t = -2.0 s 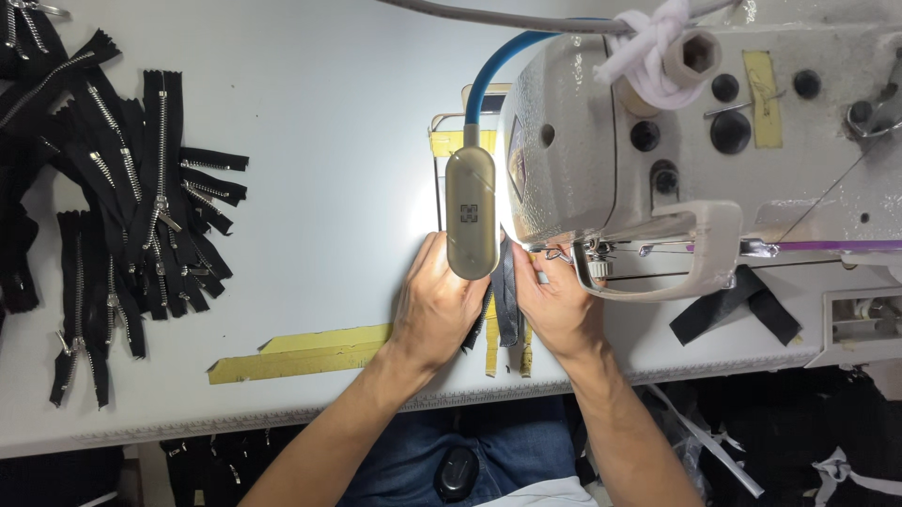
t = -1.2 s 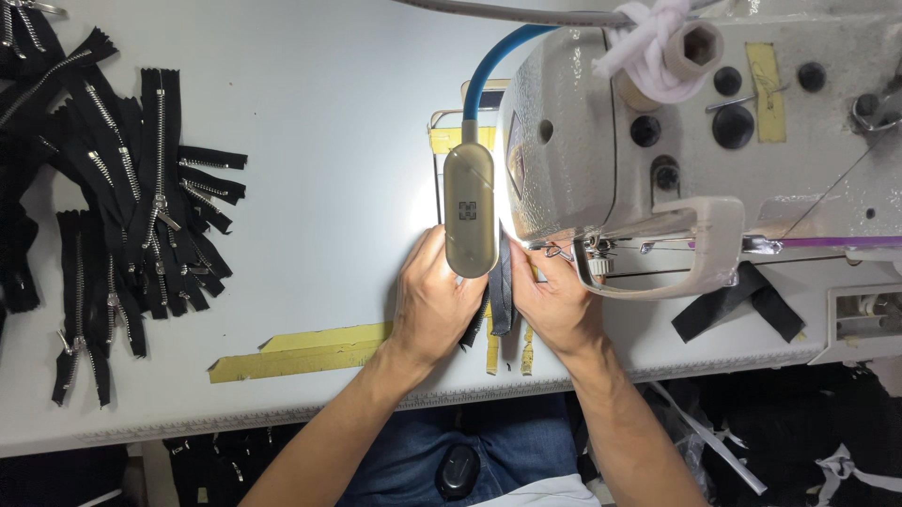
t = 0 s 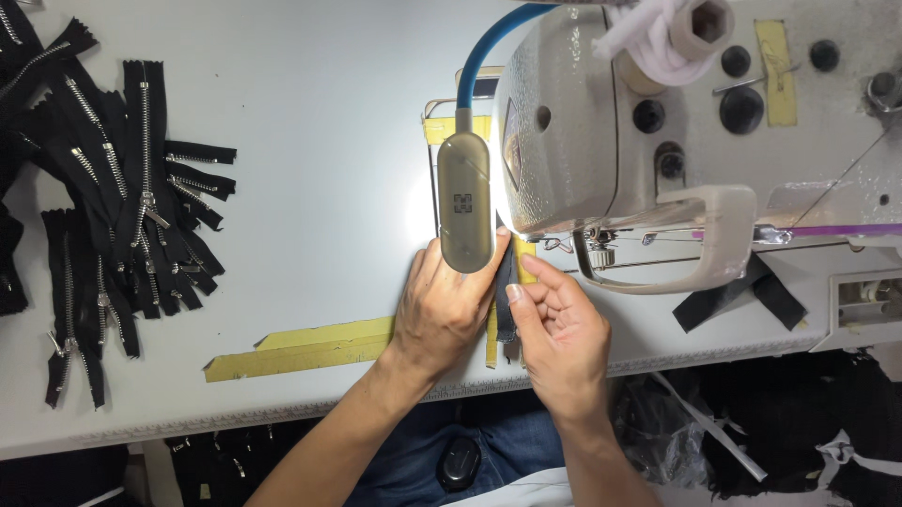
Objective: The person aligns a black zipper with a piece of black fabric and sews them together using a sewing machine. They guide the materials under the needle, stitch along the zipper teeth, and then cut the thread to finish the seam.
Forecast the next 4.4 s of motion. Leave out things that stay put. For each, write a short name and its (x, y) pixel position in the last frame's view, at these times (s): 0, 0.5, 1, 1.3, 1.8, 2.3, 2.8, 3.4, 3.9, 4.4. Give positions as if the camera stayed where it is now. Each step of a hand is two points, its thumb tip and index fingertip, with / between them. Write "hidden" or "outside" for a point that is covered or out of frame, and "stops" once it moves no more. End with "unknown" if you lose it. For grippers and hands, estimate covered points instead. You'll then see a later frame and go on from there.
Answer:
black zipper with fabric strip: (506, 275) (506, 272) (503, 249) (503, 241) (501, 256) (503, 271) (509, 272) stops
left hand: (495, 269)/(508, 240) (493, 285)/(503, 262) (494, 284)/(509, 262) (503, 281)/(513, 258) (460, 259)/(460, 255) (499, 266)/(502, 260) (495, 278)/(499, 264) (463, 248)/(483, 227) (474, 251)/(474, 243) (474, 255)/(476, 242)
right hand: (516, 302)/(525, 266) (515, 311)/(520, 287) (514, 312)/(514, 287) (510, 312)/(517, 281) (556, 247)/(554, 250) (515, 234)/(548, 278) (519, 230)/(507, 227) (537, 243)/(521, 248) (532, 244)/(513, 244) (537, 242)/(516, 241)

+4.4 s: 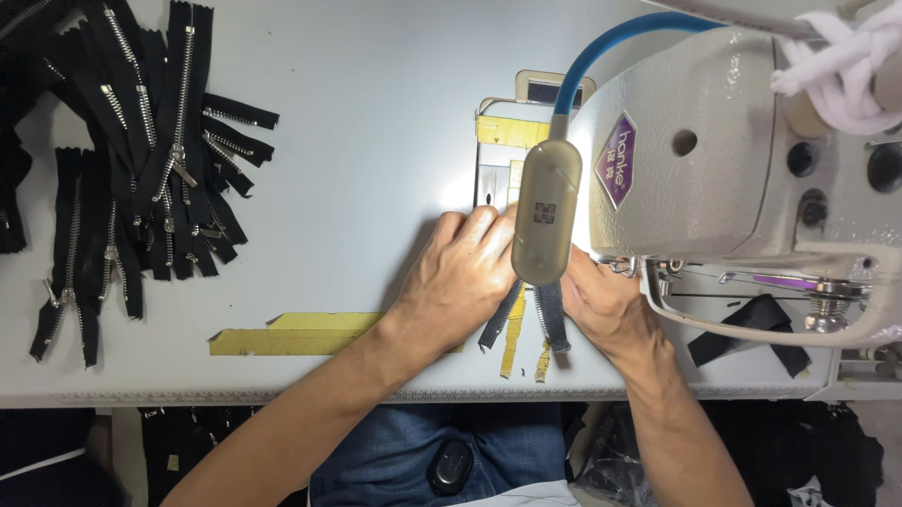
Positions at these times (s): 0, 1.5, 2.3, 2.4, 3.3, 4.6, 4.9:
black zipper with fabric strip: (547, 292) (546, 288) (550, 288) (552, 286) (530, 235) (563, 290) (578, 293)
left hand: (516, 263)/(519, 251) (517, 253)/(512, 239) (519, 274)/(518, 251) (521, 275)/(521, 249) (504, 270)/(511, 266) (540, 292)/(539, 264) (574, 310)/(576, 283)
right hand: (577, 259)/(555, 254) (577, 265)/(562, 258) (593, 264)/(571, 249) (590, 273)/(567, 258) (533, 311)/(540, 283) (557, 333)/(572, 310) (554, 338)/(569, 325)

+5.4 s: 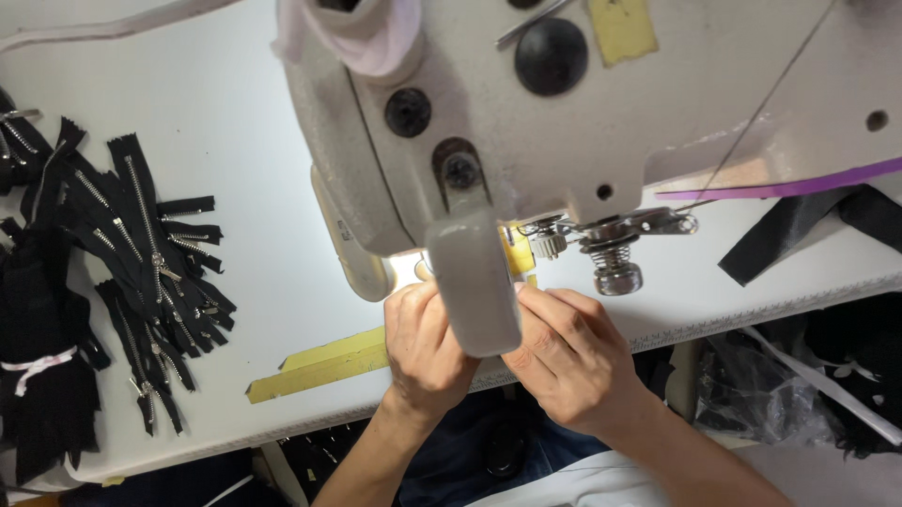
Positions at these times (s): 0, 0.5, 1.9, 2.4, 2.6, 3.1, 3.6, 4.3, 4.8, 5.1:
black zipper with fabric strip: hidden hidden (474, 257) (460, 273) (443, 265) (457, 253) (476, 237) (477, 237) (466, 230) (462, 221)
left hand: (473, 318)/(472, 316) (410, 281)/(415, 273) (434, 271)/(459, 248) (426, 259)/(448, 244) (448, 260)/(434, 238) (435, 248)/(430, 239) (455, 256)/(446, 237) (418, 256)/(431, 231) (427, 251)/(442, 232) (430, 249)/(439, 234)
right hand: (517, 331)/(497, 332) (543, 320)/(521, 310) (492, 283)/(484, 273) (534, 312)/(469, 289) (506, 307)/(465, 300) (506, 216)/(534, 271) (512, 217)/(517, 226) (533, 238)/(532, 242) (525, 231)/(523, 255) (505, 229)/(491, 232)

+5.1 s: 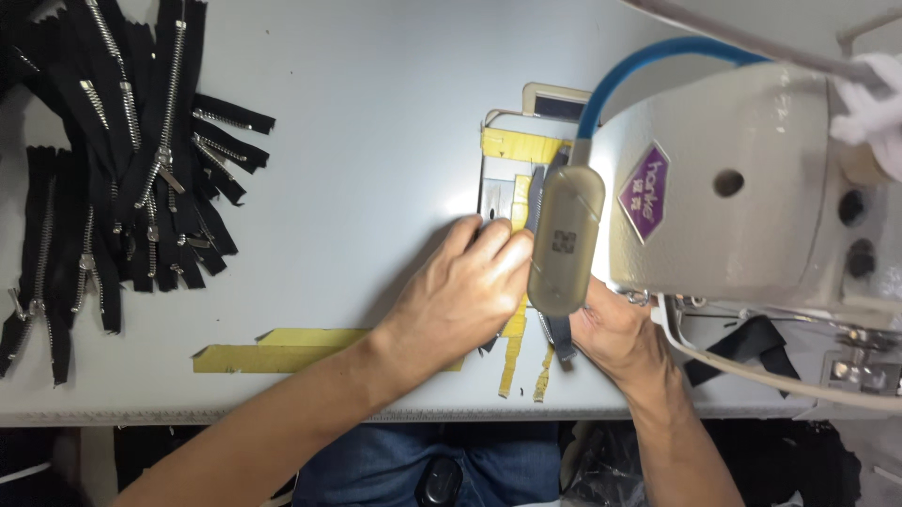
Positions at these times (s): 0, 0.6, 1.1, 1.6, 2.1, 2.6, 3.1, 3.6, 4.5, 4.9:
black zipper with fabric strip: (543, 261) (540, 257) (527, 294) (514, 288) (512, 284) (518, 285) (521, 282) (539, 293) (519, 260) (519, 251)
left hand: (516, 275)/(531, 266) (513, 252)/(530, 244) (518, 251)/(529, 218) (512, 250)/(518, 241) (500, 249)/(515, 225) (508, 252)/(507, 252) (514, 238)/(535, 208) (504, 252)/(530, 229) (530, 163)/(545, 173) (533, 178)/(541, 169)
right hand: (565, 281)/(554, 279) (565, 297)/(575, 314) (570, 314)/(552, 290) (518, 324)/(536, 299) (522, 337)/(536, 302) (523, 339)/(539, 296) (491, 328)/(507, 298) (508, 333)/(525, 298) (499, 330)/(524, 296) (512, 334)/(540, 301)

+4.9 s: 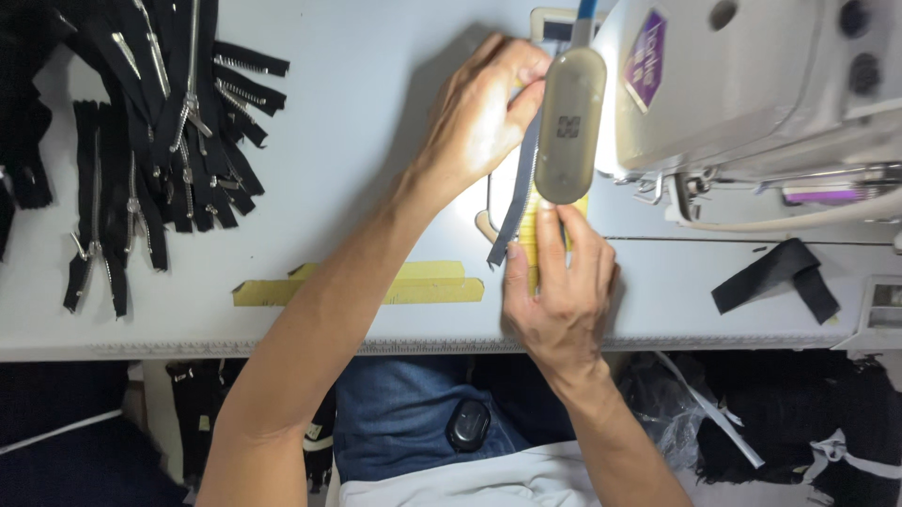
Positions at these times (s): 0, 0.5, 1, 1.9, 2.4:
black zipper with fabric strip: (526, 169) (558, 218) (574, 199) (541, 202) (556, 215)
left hand: (538, 96)/(545, 84) (543, 237)/(564, 201) (543, 224)/(550, 204) (522, 237)/(524, 233) (545, 257)/(542, 229)
right hand: (522, 250)/(549, 214) (554, 278)/(567, 250) (568, 272)/(567, 263) (618, 267)/(617, 259) (677, 328)/(670, 307)

